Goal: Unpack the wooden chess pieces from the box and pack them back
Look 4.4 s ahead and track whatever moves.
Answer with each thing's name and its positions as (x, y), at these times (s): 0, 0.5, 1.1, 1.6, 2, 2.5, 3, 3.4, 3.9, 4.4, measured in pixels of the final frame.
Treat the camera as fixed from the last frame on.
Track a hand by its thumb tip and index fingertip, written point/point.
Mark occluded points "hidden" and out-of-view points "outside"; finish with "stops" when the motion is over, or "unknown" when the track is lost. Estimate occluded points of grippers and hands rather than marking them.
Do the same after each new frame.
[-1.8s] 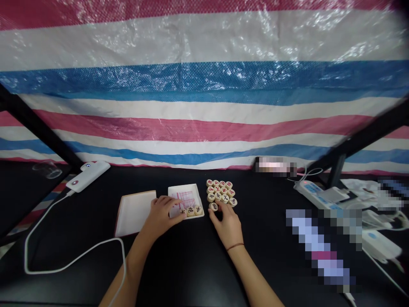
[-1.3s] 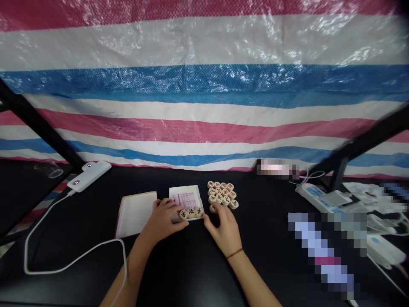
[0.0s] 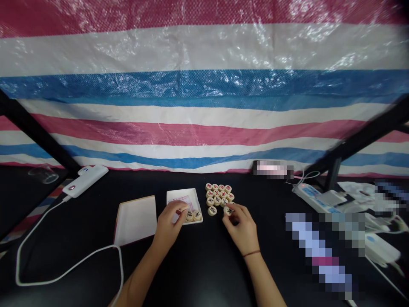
round wooden chess piece, black character: (189, 216) (189, 216) (189, 216) (189, 216) (189, 216) (190, 218) (200, 223) (232, 215) (228, 217) (228, 216)
round wooden chess piece, black character: (197, 215) (197, 215) (197, 215) (197, 215) (197, 215) (197, 215) (197, 215) (197, 215) (209, 229) (204, 224)
left hand: (184, 211)/(186, 206) (201, 228)/(204, 219) (195, 225)/(194, 210) (191, 221)/(194, 211) (193, 222)/(194, 212) (190, 220)/(194, 212) (199, 224)/(201, 219) (189, 215)/(193, 209) (205, 232)/(211, 223) (220, 216)/(223, 209)
right hand: (227, 212)/(226, 206) (204, 229)/(205, 217) (223, 216)/(223, 211) (222, 215)/(220, 212) (222, 216)/(220, 210) (209, 222)/(207, 217) (201, 229)/(198, 220) (232, 218)/(233, 213) (211, 233)/(209, 226) (228, 219)/(228, 215)

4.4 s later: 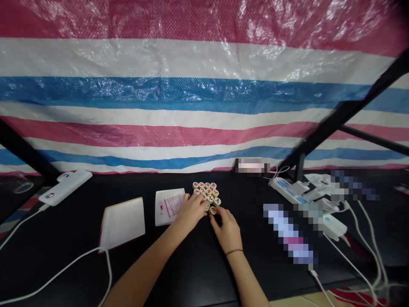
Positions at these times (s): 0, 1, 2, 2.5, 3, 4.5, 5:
folded paper chessboard with red lines: (171, 206) (171, 206) (171, 206) (171, 206) (171, 206) (218, 241) (212, 234)
red-edged box lid: (123, 223) (123, 223) (123, 223) (123, 223) (123, 223) (123, 223) (125, 212)
round wooden chess piece, black character: (191, 220) (184, 214) (219, 212) stops
left hand: (206, 212)/(208, 205) (183, 214)/(183, 215) (186, 212)/(188, 207) (188, 216)/(192, 209) (170, 223)/(170, 219) (159, 231)/(165, 220) (158, 223)/(165, 220)
right hand: (213, 214)/(213, 210) (185, 222)/(182, 209) (216, 215)/(218, 208) (219, 215)/(220, 212) (209, 218)/(207, 213) (220, 232)/(217, 226) (210, 226)/(205, 219)

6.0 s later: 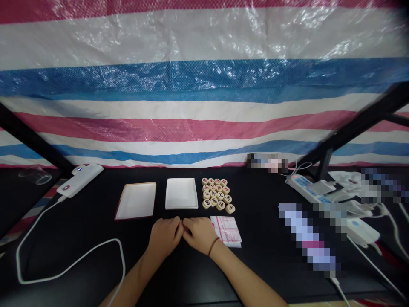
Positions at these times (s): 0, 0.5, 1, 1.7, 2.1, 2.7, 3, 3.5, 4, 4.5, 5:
white square box tray: (181, 194) (181, 194) (181, 194) (181, 194) (181, 194) (186, 223) (185, 222) (185, 228) (185, 226) (190, 233) (190, 234)
folded paper chessboard with red lines: (226, 231) (226, 231) (226, 231) (226, 231) (221, 231) (225, 239) (209, 255) (186, 229) (185, 226) (190, 235) (190, 235)
round wooden chess piece, red character: (204, 181) (204, 181) (204, 181) (204, 181) (204, 181) (204, 181) (204, 181) (204, 181) (204, 181) (199, 186) (193, 192)
left hand: (178, 223)/(176, 231) (178, 222)/(176, 230) (178, 221)/(177, 230) (179, 221)/(176, 231) (169, 212)/(176, 205) (174, 230)/(175, 217) (172, 206)/(174, 195) (168, 211)/(176, 202) (169, 210)/(175, 204) (172, 212)/(178, 211) (172, 212)/(179, 212)
right hand: (183, 228)/(186, 232) (184, 228)/(185, 230) (183, 226)/(186, 230) (183, 226)/(186, 231) (216, 227)/(212, 228) (229, 237)/(226, 238) (207, 248)/(200, 240) (183, 227)/(184, 220) (183, 234)/(182, 225) (198, 182)/(200, 174) (199, 184)/(199, 177)

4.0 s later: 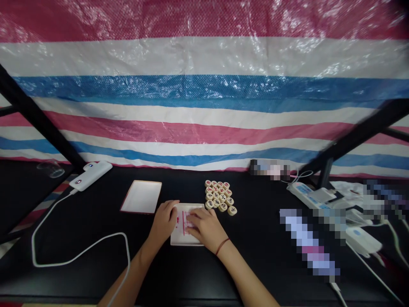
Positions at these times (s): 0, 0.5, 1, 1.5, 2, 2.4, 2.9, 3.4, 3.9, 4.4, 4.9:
white square box tray: (189, 224) (194, 231) (193, 231) (194, 232) (193, 233) stops
folded paper chessboard with red lines: (189, 224) (194, 234) stops
round wooden chess piece, red character: (208, 183) (203, 187) (197, 192) (190, 198) (182, 212) (181, 213) stops
round wooden chess piece, red character: (214, 183) (214, 183) (214, 183) (214, 183) (214, 183) (214, 183) hidden hidden hidden (190, 201) (186, 213)
left hand: (174, 208)/(180, 202) (177, 209)/(182, 209) (177, 209)/(183, 210) (174, 207)/(181, 202) (181, 216)/(185, 207) (181, 220)/(184, 208) (183, 220)/(183, 207) (181, 219)/(184, 212) (181, 218)/(184, 212) (187, 214)/(186, 197) (186, 217)/(188, 214)
right hand: (186, 231)/(186, 223) (203, 183)/(204, 176) (203, 186)/(203, 179) (190, 201)/(186, 193) (187, 215)/(184, 213) (188, 218)/(181, 216) (206, 192)/(202, 192) (209, 183)/(211, 180) (211, 186)/(212, 182) (187, 205)/(187, 198) (196, 201)/(198, 197)

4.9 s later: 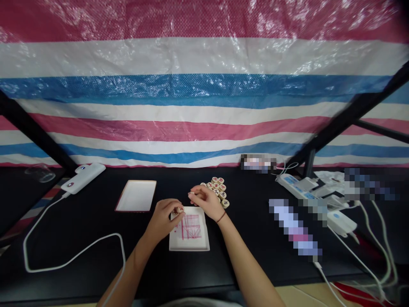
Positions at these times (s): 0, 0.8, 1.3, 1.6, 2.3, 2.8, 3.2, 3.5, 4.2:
round wooden chess piece, red character: (215, 180) (215, 180) (215, 180) (215, 180) (215, 180) (216, 178) (216, 176) (217, 174) (200, 201)
right hand: (189, 197)/(191, 193) (189, 216)/(184, 214) (187, 217)/(184, 217) (186, 216)/(184, 216) (193, 209)/(193, 208) (211, 180)/(212, 178) (212, 182)/(211, 177) (214, 173)/(215, 171) (199, 200)/(198, 198)

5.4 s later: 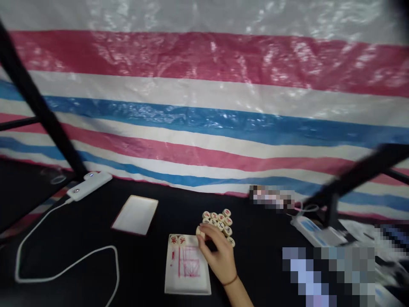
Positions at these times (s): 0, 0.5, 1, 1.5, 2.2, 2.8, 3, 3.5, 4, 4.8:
round wooden chess piece, red character: (200, 232) (190, 242) (195, 232) (195, 234) (191, 242) (188, 239) (187, 238) (187, 238) (185, 239) hidden
round wooden chess piece, red character: (227, 213) (227, 213) (227, 213) (227, 213) (227, 213) (227, 213) (227, 213) (224, 213) (220, 213) (195, 246)
right hand: (202, 236)/(197, 230) (194, 247)/(189, 242) (197, 239)/(196, 228) (196, 238)/(198, 229) (201, 242)/(196, 237) (192, 246)/(190, 246) (203, 236)/(200, 233) (221, 208)/(228, 208) (212, 210)/(212, 210) (224, 222)/(222, 225)

